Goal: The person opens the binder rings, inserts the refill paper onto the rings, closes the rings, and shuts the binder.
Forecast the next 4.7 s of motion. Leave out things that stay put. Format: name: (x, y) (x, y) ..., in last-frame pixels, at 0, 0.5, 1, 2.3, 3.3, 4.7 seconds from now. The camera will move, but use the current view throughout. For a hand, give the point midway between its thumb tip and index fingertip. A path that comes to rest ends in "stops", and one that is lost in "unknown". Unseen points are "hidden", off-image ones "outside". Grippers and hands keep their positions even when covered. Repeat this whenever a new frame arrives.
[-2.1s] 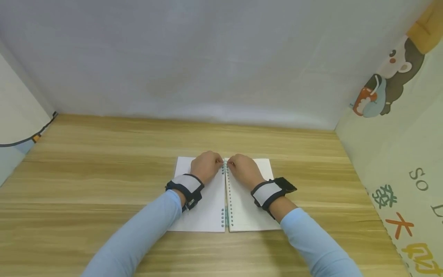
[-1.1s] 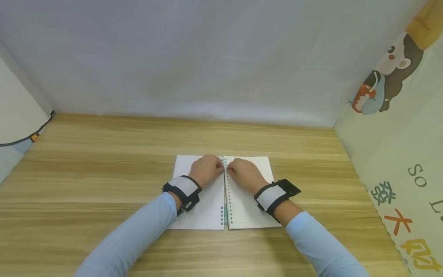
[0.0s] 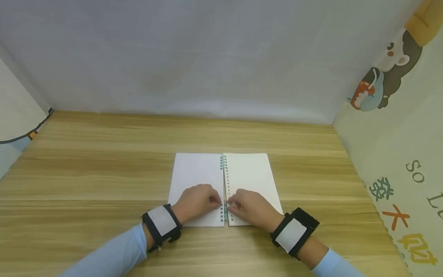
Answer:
left hand: (217, 202) (219, 201) (221, 200) (221, 204) (222, 211) (207, 213)
right hand: (226, 201) (227, 200) (227, 199) (230, 203) (229, 209) (241, 172)

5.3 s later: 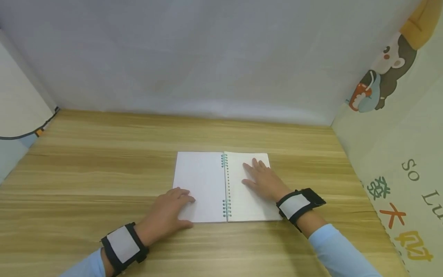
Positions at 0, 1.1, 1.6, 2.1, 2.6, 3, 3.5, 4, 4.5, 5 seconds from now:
ring binder notebook with purple lettered cover: (226, 186) (226, 186) (225, 185) (226, 184) (234, 183) (242, 183) (247, 180) (248, 180) (250, 180) (252, 181)
left hand: (193, 210) (220, 211) (186, 202) (184, 183) (206, 175) (218, 175) (233, 181) (234, 189) (235, 190) (236, 191)
right hand: (241, 170) (241, 170) (241, 170) (241, 170) (229, 148) (228, 146) (242, 148) (248, 150) (253, 152) (263, 156)

